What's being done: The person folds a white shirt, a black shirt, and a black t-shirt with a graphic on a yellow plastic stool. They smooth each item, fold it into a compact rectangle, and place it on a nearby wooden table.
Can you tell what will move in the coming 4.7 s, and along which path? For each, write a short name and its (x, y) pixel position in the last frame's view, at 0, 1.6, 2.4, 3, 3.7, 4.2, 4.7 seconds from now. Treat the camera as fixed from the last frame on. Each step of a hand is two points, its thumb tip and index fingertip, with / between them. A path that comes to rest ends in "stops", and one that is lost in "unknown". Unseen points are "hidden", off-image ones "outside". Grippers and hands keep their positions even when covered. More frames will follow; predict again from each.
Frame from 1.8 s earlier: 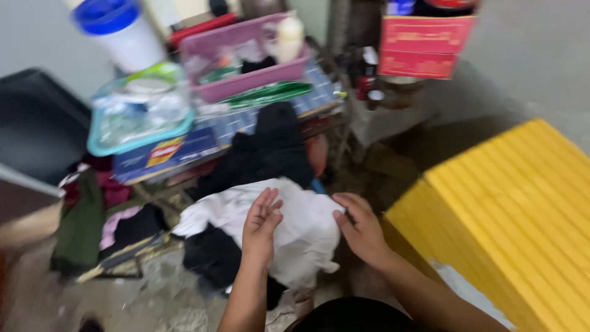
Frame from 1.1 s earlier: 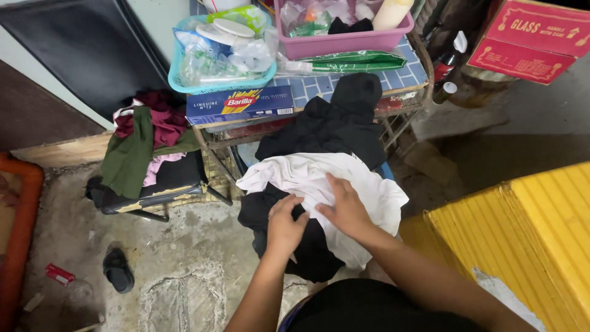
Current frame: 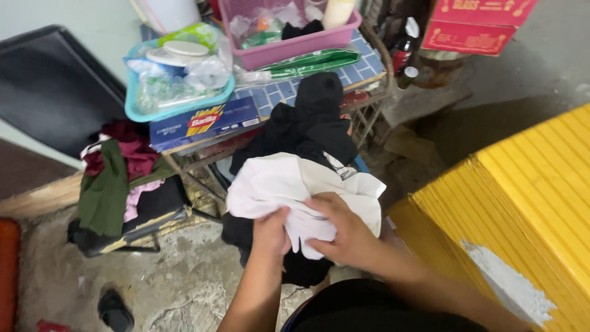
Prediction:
white shirt: (300, 196) outside (565, 270) (562, 268) outside outside outside
left hand: (285, 205)/(281, 181) outside (518, 216)/(528, 215) (510, 206)/(511, 199) outside (556, 248)/(563, 245) (586, 199)/(588, 164)

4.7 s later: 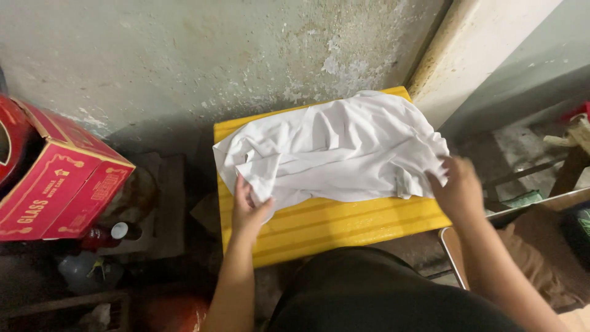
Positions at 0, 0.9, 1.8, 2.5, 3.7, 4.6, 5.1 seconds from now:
white shirt: (332, 152) (333, 157) (343, 156) (364, 186) (342, 48) (336, 164) (335, 166)
left hand: (269, 198)/(241, 173) (225, 195)/(227, 188) (224, 211)/(212, 193) (264, 286)/(265, 261) (112, 80)/(122, 75) (233, 219)/(216, 210) (227, 234)/(225, 215)
right hand: (426, 175)/(438, 159) (452, 162)/(460, 152) (492, 165)/(493, 159) (560, 173)/(557, 172) (559, 122)/(556, 120) (451, 231)/(439, 217) (456, 227)/(450, 214)

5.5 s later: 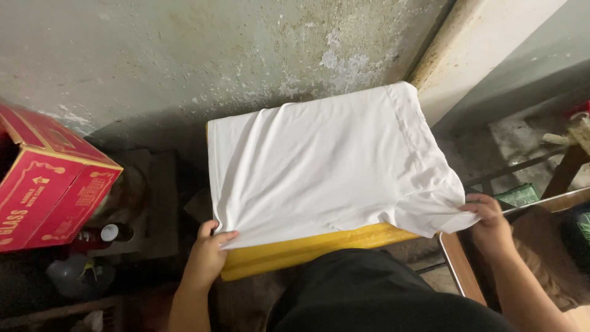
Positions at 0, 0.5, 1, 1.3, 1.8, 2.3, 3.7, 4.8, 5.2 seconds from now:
white shirt: (332, 168) (334, 175) (331, 175) (325, 166) (316, 159) (316, 163) (331, 186) (339, 184) (334, 196)
left hand: (226, 251)/(234, 234) (215, 243)/(226, 239) (206, 263)/(212, 259) (193, 204)/(193, 199) (199, 186)/(193, 189) (205, 200)/(198, 213) (394, 185)/(399, 174) (311, 185)/(308, 173) (204, 184)/(201, 166)
right hand: (467, 221)/(461, 210) (482, 235)/(466, 228) (498, 222)/(479, 215) (464, 147)/(449, 141) (414, 110)/(417, 94) (444, 153)/(454, 163) (412, 137)/(395, 127) (413, 103)/(415, 95) (377, 116)/(375, 103)

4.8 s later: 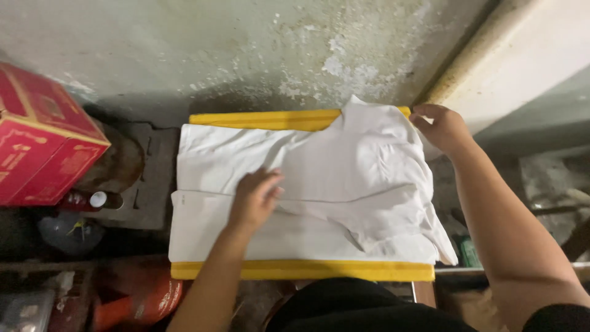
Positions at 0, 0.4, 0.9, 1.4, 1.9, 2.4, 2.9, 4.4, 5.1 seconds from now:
white shirt: (309, 194) (308, 203) (298, 198) (297, 216) (293, 217) (296, 215) (307, 215) (291, 215) (283, 210)
left hand: (280, 190)/(280, 177) (182, 168)/(182, 150) (209, 145)/(218, 137) (191, 230)/(205, 228) (351, 256)/(374, 225) (360, 200)/(360, 184) (364, 218)/(359, 189) (184, 196)/(186, 195) (218, 199)/(221, 165)
right hand: (410, 121)/(416, 112) (374, 127)/(377, 112) (389, 122)/(387, 121) (427, 247)/(422, 246) (428, 234)/(422, 231) (416, 181)/(417, 176) (446, 177)/(450, 174) (340, 208)/(353, 182) (321, 242)/(316, 191)

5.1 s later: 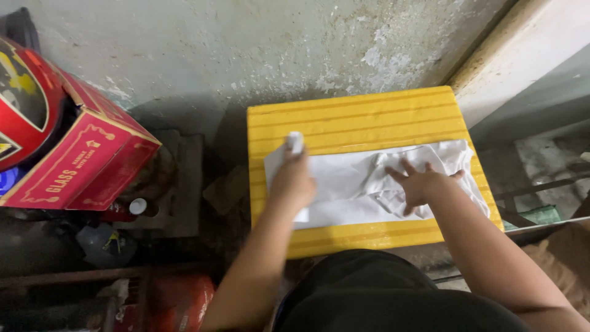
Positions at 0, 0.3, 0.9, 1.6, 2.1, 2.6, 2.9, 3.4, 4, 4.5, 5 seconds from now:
white shirt: (373, 183) (383, 183) (379, 183) (418, 170) (425, 176) (423, 174) (422, 174) (359, 158) (350, 180) (369, 188) (478, 225)
left hand: (304, 180)/(302, 147) (366, 175)/(363, 151) (300, 192)/(268, 174) (406, 203)/(389, 158) (401, 194)/(392, 163) (395, 160)/(384, 158) (399, 157)/(397, 150) (394, 200)/(398, 180) (316, 191)/(300, 174) (356, 198)/(357, 178) (447, 232)/(466, 204)
right hand: (402, 215)/(386, 169) (413, 227)/(385, 174) (401, 201)/(403, 179) (405, 161)/(393, 164) (468, 171)/(485, 151) (425, 186)/(448, 159) (427, 179)/(435, 161) (400, 123)/(361, 133) (398, 165)/(395, 150) (404, 195)/(399, 171) (498, 255)/(509, 226)

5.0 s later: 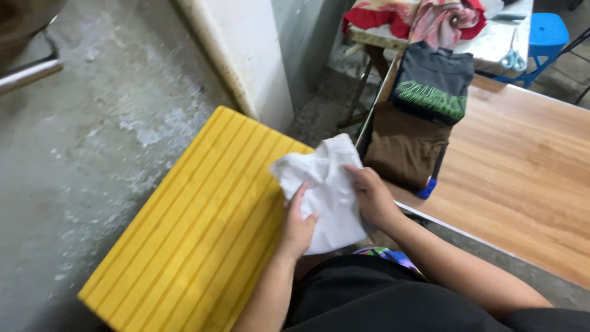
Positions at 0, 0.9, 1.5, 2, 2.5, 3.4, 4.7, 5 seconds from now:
white shirt: (324, 195) (430, 124) (433, 141) hidden hidden hidden hidden hidden
left hand: (318, 215)/(308, 183) (400, 158)/(383, 144) (314, 274)/(292, 258) outside outside outside outside outside
right hand: (359, 192)/(343, 170) (439, 151)/(438, 128) (328, 236)/(309, 225) outside outside outside outside outside

